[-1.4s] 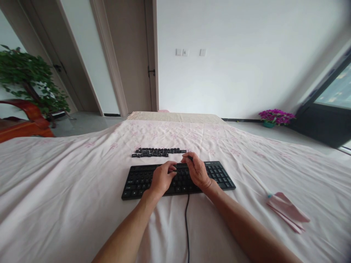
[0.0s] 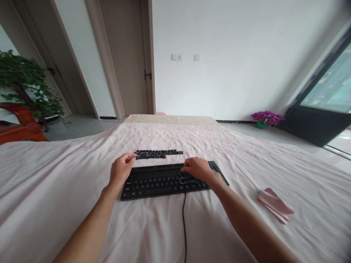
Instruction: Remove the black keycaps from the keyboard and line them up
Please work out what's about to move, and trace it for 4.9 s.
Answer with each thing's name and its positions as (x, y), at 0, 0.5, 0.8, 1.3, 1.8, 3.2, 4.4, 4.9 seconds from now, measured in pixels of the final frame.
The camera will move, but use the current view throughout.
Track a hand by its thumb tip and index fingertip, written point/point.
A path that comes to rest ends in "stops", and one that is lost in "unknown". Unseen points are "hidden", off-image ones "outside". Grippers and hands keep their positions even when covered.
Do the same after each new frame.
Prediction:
small black keycap: hidden hidden hidden hidden (184, 169) (161, 176) (163, 176) (166, 177)
left hand: (135, 159)/(136, 156) (128, 168)/(129, 166) (129, 168)/(130, 166) (128, 168)/(130, 167) (128, 168)/(130, 166) (162, 179)/(163, 172) (161, 171)/(163, 168) (167, 179)/(167, 173)
right hand: (184, 169)/(186, 169) (186, 171)/(183, 168) (189, 175)/(184, 170) (188, 176)/(183, 172) (185, 169)/(184, 167) (164, 179)/(164, 180) (164, 175)/(166, 177) (167, 180)/(167, 182)

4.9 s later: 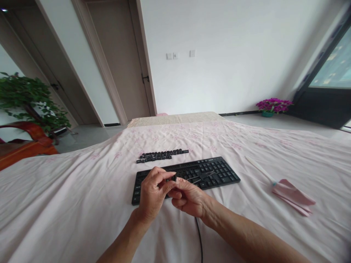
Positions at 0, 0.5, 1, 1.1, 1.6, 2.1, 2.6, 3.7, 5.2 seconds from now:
wire keycap puller: (200, 177) (200, 177) (200, 177) (200, 177) (200, 177) (200, 177) (200, 177) (196, 162) (193, 167)
small black keycap: (174, 178) (174, 173) (174, 155) stops
left hand: (175, 181)/(174, 174) (165, 179)/(165, 164) (130, 166)/(134, 163) (130, 166)/(133, 163) (131, 166)/(135, 164) (131, 166)/(135, 164) (132, 167)/(136, 165) (175, 160)/(178, 158) (191, 171)/(191, 174)
right hand: (175, 182)/(176, 183) (176, 171)/(177, 176) (176, 154)/(176, 155) (175, 153)/(175, 155) (174, 154)/(175, 156) (175, 152)/(174, 153) (206, 179)/(195, 178) (193, 152)/(192, 157) (195, 160)/(192, 171)

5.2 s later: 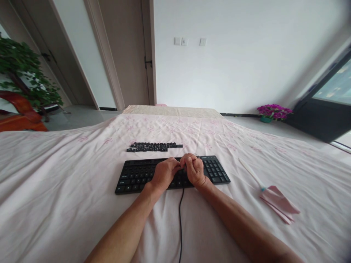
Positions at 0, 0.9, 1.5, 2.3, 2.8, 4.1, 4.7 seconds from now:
wire keycap puller: (185, 164) (192, 154) (192, 155) (192, 156) (192, 156) (189, 168) (189, 168)
small black keycap: (182, 169) (167, 154) (168, 155) (162, 150) (165, 150) (170, 149) (169, 149)
left hand: (182, 167)/(181, 169) (166, 153)/(168, 151) (167, 153)/(167, 151) (161, 152)/(160, 148) (165, 153)/(163, 148) (158, 156)/(160, 151) (157, 155)/(160, 152)
right hand: (188, 156)/(183, 167) (200, 147)/(192, 152) (200, 148)/(191, 154) (199, 148)/(191, 154) (199, 148)/(190, 152) (173, 149)/(173, 148) (173, 147)/(173, 149)

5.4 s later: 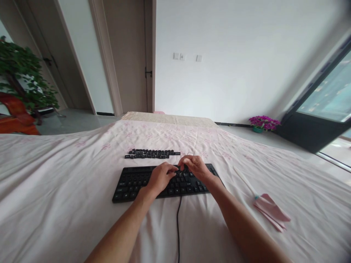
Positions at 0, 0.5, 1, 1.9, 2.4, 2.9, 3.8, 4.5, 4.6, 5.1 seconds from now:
wire keycap puller: (184, 166) (183, 169) (183, 167) (186, 168) (183, 170) (188, 160) (186, 165) (191, 174) stops
small black keycap: hidden hidden hidden hidden hidden (181, 174) (177, 167) (172, 156) stops
left hand: (174, 174)/(178, 170) (176, 176)/(179, 174) (179, 177)/(178, 175) (183, 171)/(182, 175) (182, 170)/(181, 175) (180, 173)/(181, 171) (176, 167)/(177, 168) (164, 157)/(167, 159) stops
right hand: (182, 158)/(179, 167) (183, 163)/(179, 173) (180, 164)/(176, 172) (185, 160)/(183, 174) (180, 164)/(181, 175) (187, 153)/(183, 160) (181, 169)/(180, 168) (175, 155)/(174, 155) stops

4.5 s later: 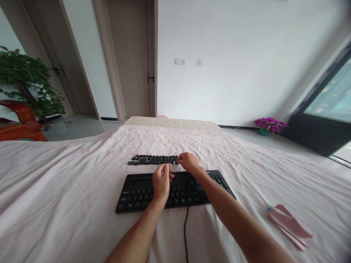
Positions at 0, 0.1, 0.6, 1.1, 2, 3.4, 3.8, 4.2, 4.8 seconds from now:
wire keycap puller: (197, 183) (197, 183) (197, 183) (197, 167) (200, 183) (194, 181) (193, 179) (194, 176) (197, 175)
left hand: (169, 164)/(171, 166) (169, 164)/(172, 166) (169, 164)/(172, 166) (175, 168)/(178, 169) (189, 186)/(192, 184) (193, 184)/(188, 185) (189, 186)/(187, 185) (194, 191)/(190, 184) (195, 184)/(194, 185)
right hand: (180, 161)/(178, 161) (179, 161)/(178, 161) (178, 159)/(179, 162) (194, 156)/(190, 165) (200, 178)/(196, 187) (194, 178)/(190, 185) (187, 178)/(188, 185) (192, 171)/(188, 182) (194, 168)/(194, 184)

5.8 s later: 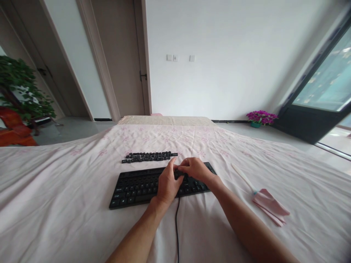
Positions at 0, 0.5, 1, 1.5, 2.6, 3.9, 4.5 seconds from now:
wire keycap puller: (190, 180) (190, 180) (190, 180) (190, 180) (148, 176) (121, 182) (125, 178)
large black Enter keycap: (178, 172) (180, 159) (175, 159) stops
left hand: (181, 176)/(176, 158) (158, 159)/(155, 148) (120, 167)/(121, 161) (118, 171)/(118, 167) (112, 184)/(117, 178) (117, 188)/(119, 187) (116, 189)/(119, 186)
right hand: (180, 168)/(181, 169) (181, 157)/(182, 159) (177, 157)/(177, 159) (177, 154)/(179, 159) (144, 171)/(143, 170) (111, 184)/(113, 184) (113, 182)/(115, 183)

